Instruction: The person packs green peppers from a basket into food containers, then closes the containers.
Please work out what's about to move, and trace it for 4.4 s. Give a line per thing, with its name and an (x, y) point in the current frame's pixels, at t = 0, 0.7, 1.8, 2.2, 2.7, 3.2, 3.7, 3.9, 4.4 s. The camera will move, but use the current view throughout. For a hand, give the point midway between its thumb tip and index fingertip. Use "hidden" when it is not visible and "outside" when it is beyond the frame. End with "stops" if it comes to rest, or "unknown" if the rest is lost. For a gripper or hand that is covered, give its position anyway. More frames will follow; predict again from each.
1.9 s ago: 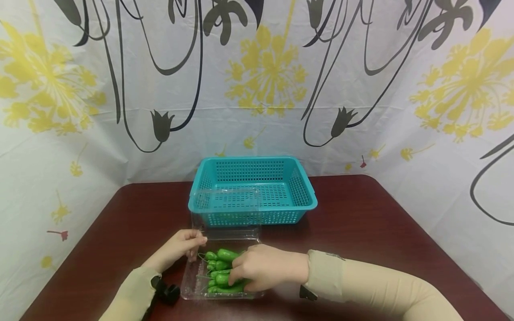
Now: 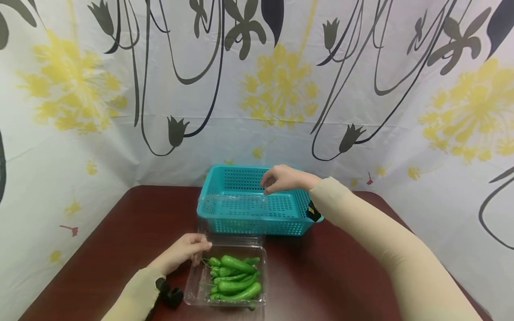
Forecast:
long curved green pepper: hidden hidden hidden hidden hidden (242, 215) (248, 213) (248, 213) (251, 209)
right hand: (266, 191) (258, 202) (252, 213) (254, 215) (257, 215) (261, 213) (265, 207) stops

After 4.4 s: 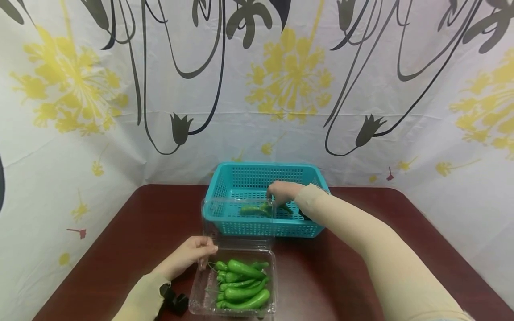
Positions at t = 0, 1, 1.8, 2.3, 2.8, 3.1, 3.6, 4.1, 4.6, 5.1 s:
long curved green pepper: (259, 210) (278, 187) (285, 179) (287, 179) (292, 183) (293, 184) (299, 187) (301, 194) (293, 202) (269, 226)
green pepper: (275, 208) (265, 193) (284, 218) stops
right hand: (274, 206) (284, 185) (286, 181) (289, 182) (293, 186) (296, 187) (302, 190) (303, 197) (296, 206) (271, 230)

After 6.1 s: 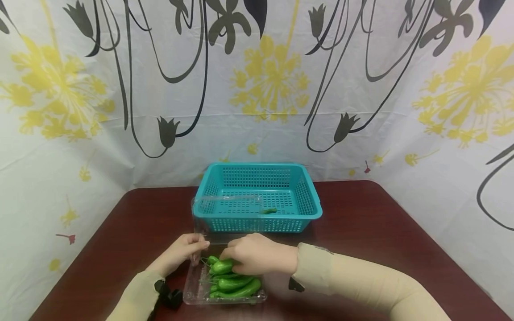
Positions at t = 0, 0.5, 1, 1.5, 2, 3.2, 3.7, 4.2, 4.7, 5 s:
right hand: (232, 265) (234, 266) (236, 269) (238, 267) (260, 221) (262, 195) (263, 203) (265, 214) stops

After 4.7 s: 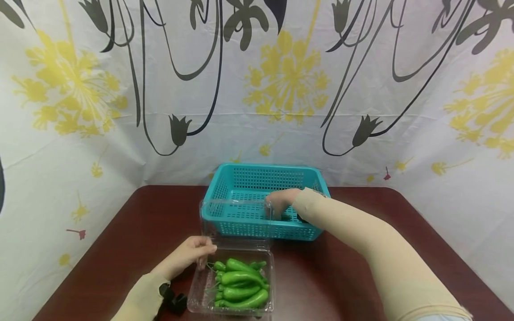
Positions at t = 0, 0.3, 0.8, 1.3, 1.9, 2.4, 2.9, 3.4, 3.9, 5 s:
green pepper: (283, 218) (284, 217) (283, 209) (288, 197) (290, 194) (293, 183) (297, 181) (302, 182) (297, 190) (250, 245)
right hand: (278, 218) (280, 218) (286, 210) (294, 198) (295, 196) (296, 184) (301, 182) (305, 184) (299, 192) (255, 249)

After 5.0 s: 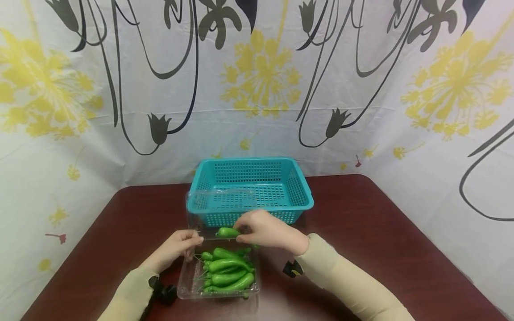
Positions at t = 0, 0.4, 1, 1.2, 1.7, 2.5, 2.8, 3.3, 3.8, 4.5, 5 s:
clear plastic clamshell container: (220, 256) (220, 256) (220, 256) (221, 256) (220, 256) (220, 256) (219, 256) (220, 256) (218, 255) (232, 253) (245, 250)
green pepper: (234, 234) (228, 245) (227, 248) (228, 248) (229, 249) (229, 250) (229, 251) (261, 241) stops
left hand: (203, 244) (203, 244) (204, 245) (204, 244) (204, 244) (204, 244) (204, 244) (203, 244) (202, 244) (215, 242) (228, 239)
right hand: (239, 237) (234, 247) (234, 251) (235, 251) (235, 251) (237, 251) (237, 251) (247, 241) (264, 234) (270, 240) (282, 240)

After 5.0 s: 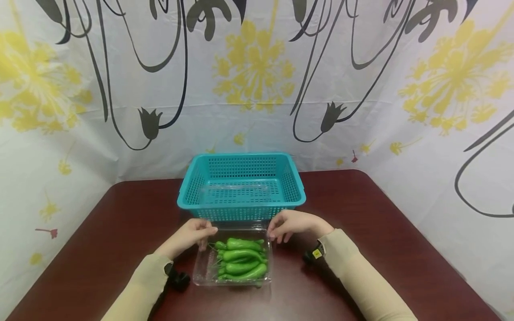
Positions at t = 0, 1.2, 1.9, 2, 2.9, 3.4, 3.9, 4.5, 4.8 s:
left hand: (218, 235) (225, 233) (220, 229) (218, 223) (222, 222) (223, 225) (223, 222) (222, 218) (213, 225)
right hand: (273, 236) (278, 223) (278, 226) (278, 227) (279, 233) (278, 233) (277, 227) (274, 229) (269, 227)

